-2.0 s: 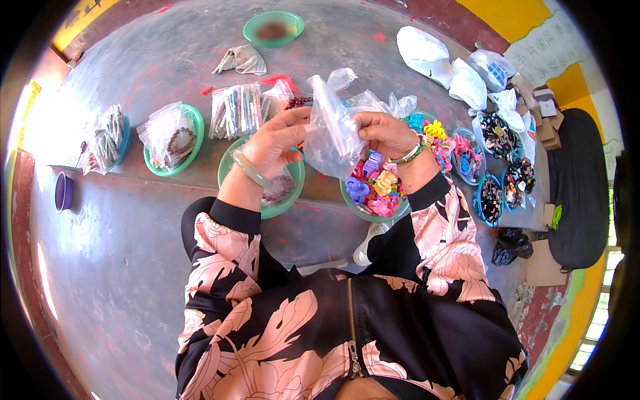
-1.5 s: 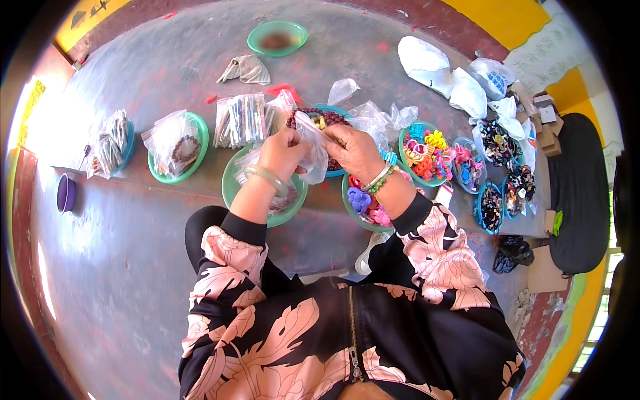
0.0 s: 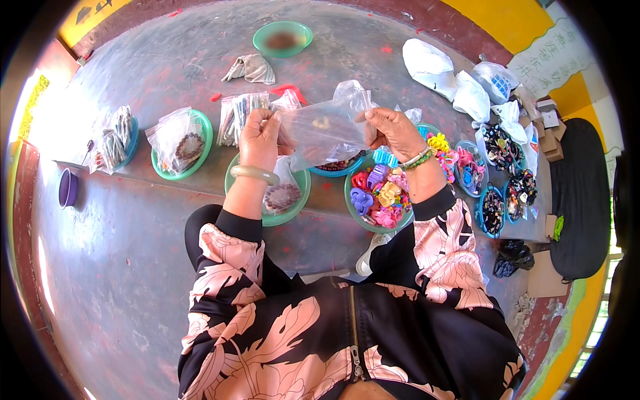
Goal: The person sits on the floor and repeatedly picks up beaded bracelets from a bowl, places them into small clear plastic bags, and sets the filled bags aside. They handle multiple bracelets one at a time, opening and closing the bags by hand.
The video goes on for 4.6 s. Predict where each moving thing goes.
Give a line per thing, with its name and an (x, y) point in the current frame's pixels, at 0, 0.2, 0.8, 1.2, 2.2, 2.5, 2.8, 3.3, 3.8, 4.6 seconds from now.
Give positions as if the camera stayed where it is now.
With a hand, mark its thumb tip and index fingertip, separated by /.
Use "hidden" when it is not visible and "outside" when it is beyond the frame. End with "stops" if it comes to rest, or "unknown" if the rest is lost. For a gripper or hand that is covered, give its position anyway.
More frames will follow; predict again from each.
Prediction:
clear zip bag: (322, 132) (322, 132) (322, 139) (313, 127) (321, 146) (322, 155) (322, 163) (277, 133) (267, 131) (310, 143)
left hand: (278, 114)/(279, 119) (277, 115)/(277, 118) (328, 139)/(323, 141) (323, 137)/(321, 138) (317, 144)/(317, 144) (309, 149)/(306, 143) (305, 154)/(308, 145) (247, 118)/(249, 119) (244, 118)/(243, 123) (297, 134)/(294, 136)
right hand: (368, 119)/(361, 124) (367, 118)/(360, 121) (330, 138)/(336, 138) (327, 143)/(335, 142) (334, 136)/(331, 143) (330, 147)/(331, 144) (329, 149)/(330, 145) (347, 119)/(345, 121) (323, 151)/(329, 148) (368, 120)/(360, 111)

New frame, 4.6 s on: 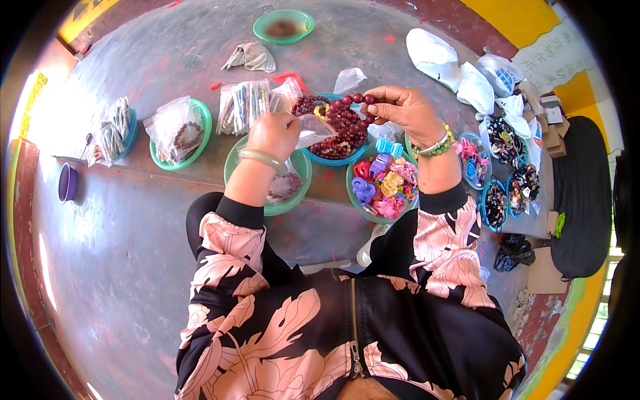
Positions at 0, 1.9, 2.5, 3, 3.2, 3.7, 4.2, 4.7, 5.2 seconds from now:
clear zip bag: (311, 131) (320, 126) (318, 101) (283, 134) (275, 148) (255, 174) (278, 177) stops
dark red bead bracelet: (352, 113) (326, 139) (318, 129) (300, 152) (292, 160) (258, 190) (282, 186) stops
left hand: (298, 122)/(295, 124) (291, 104)/(297, 115) (291, 104)/(297, 108) (285, 110)/(290, 112) (268, 118)/(269, 125) (229, 143)/(228, 143) (244, 134)/(241, 137) (282, 125)/(270, 134) (286, 125)/(275, 134)
right hand: (372, 107)/(363, 99) (343, 144)/(327, 111) (344, 118)/(333, 111) (326, 140)/(317, 133) (313, 154)/(306, 148) (259, 189)/(255, 184) (300, 176)/(295, 177) (377, 131)/(381, 126) (396, 106)/(396, 106)

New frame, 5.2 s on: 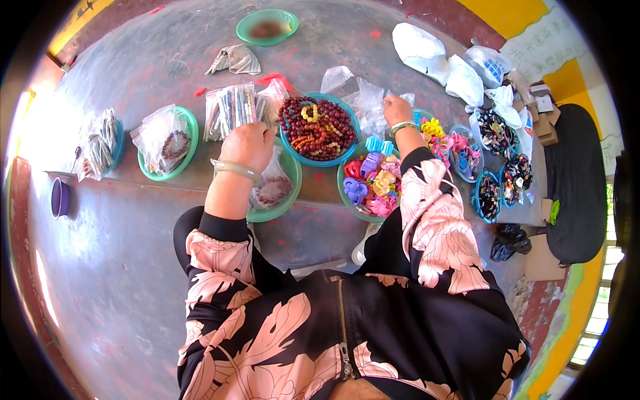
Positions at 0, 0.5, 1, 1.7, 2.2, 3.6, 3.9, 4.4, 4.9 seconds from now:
clear zip bag: (370, 102) (329, 112) (299, 104) (315, 108) (328, 122) (305, 132) (306, 131) (296, 121) (303, 135)
left hand: (274, 129)/(263, 139) (292, 110)/(290, 107) (256, 99)/(268, 106) (269, 105)/(276, 114) (279, 113)/(283, 122) (300, 127)/(303, 126) stops
right hand: (385, 103)/(386, 103) (362, 107)/(349, 103) (382, 92)/(371, 92) (364, 102)/(362, 102) (388, 88)/(380, 93) (314, 129)/(313, 128) (317, 129)/(314, 128) (317, 131)/(315, 128) (311, 134)/(311, 130)

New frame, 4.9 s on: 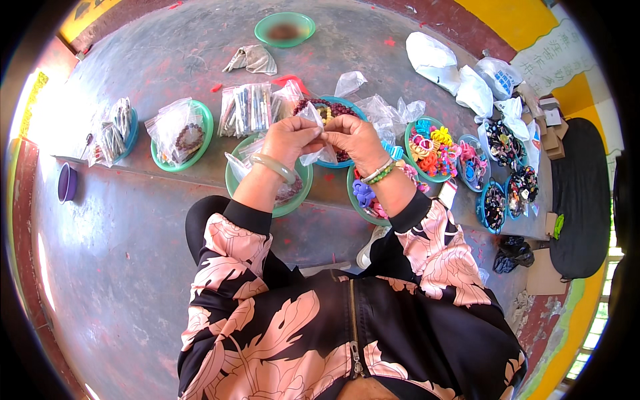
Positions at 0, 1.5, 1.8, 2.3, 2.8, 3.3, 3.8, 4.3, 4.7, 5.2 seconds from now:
clear zip bag: (317, 134) (306, 135) (275, 125) (283, 134) (323, 161) (326, 155) (324, 158) (323, 138) (321, 124) (339, 125)
dark red bead bracelet: hidden hidden hidden (340, 125) (346, 130) (334, 145) (332, 150) (325, 148) (317, 143) (336, 147)
left hand: (317, 129)/(318, 128) (288, 115)/(290, 114) (253, 109)/(252, 108) (264, 115)/(264, 119) (310, 133)/(307, 136) (323, 132)/(322, 132) (322, 136)/(323, 137) (307, 117)/(309, 126) (295, 101)/(301, 113) (323, 119)/(328, 102)
right hand: (325, 134)/(324, 129) (333, 111)/(331, 108) (340, 153)/(341, 146) (344, 125)/(344, 119) (357, 121)/(352, 112) (341, 148)/(334, 135) (332, 151)/(331, 139) (341, 135)/(340, 114) (329, 134)/(323, 131) (363, 106)/(345, 113)

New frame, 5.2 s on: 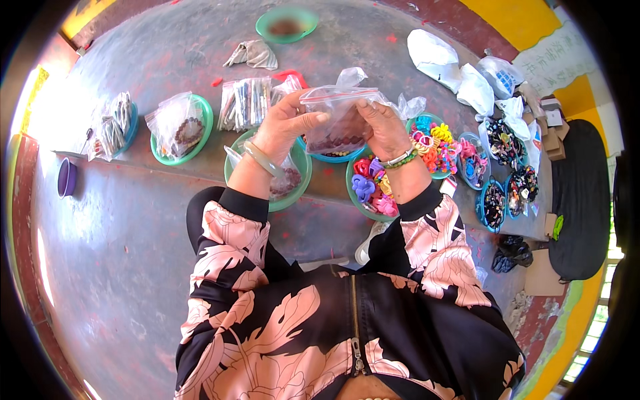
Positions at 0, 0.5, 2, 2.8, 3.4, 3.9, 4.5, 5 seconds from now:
clear zip bag: (338, 118) (332, 120) (270, 161) (255, 156) stops
dark red bead bracelet: (335, 140) (325, 136) (282, 186) hidden hidden hidden hidden hidden
crumpled clear zip bag: hidden hidden hidden (404, 110) (398, 93) (343, 141) (325, 112) (344, 113)
left hand: (322, 111)/(327, 95) (311, 103)/(319, 105) (273, 178)/(264, 177) (318, 151)/(306, 156) (323, 150)/(312, 153) (333, 115)/(336, 119) (290, 104)/(288, 105) (316, 117)/(314, 111)
right hand: (363, 100)/(344, 106) (368, 98)/(357, 98) (389, 82)/(379, 84) (389, 130)/(387, 124) (408, 98)/(404, 99) (357, 121)/(345, 120) (367, 110)/(362, 115) (383, 100)/(375, 105)

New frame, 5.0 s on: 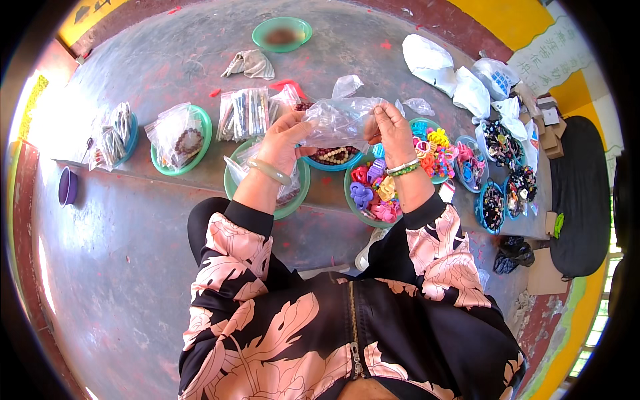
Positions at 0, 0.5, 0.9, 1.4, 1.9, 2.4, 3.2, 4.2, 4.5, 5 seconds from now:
crumpled clear zip bag: (340, 122) (341, 124) (337, 124) (333, 125) (338, 122) (324, 122) (329, 140) (329, 142) (332, 145) (325, 139)
left hand: (312, 127)/(310, 120) (310, 122)/(312, 115) (295, 117)/(301, 115) (283, 112)/(288, 111) (295, 113)/(302, 116) (272, 108)/(263, 105) (327, 133)/(330, 138) (327, 146)/(329, 146) (322, 142)/(320, 142) (312, 139)/(308, 123)
right hand: (378, 108)/(371, 113) (376, 108)/(369, 115) (376, 110)/(369, 116) (378, 107)/(371, 114) (385, 104)/(376, 111) (371, 112)/(361, 118) (336, 140)/(329, 131) (335, 144)/(329, 138) (344, 136)/(338, 133) (341, 138)/(339, 129)

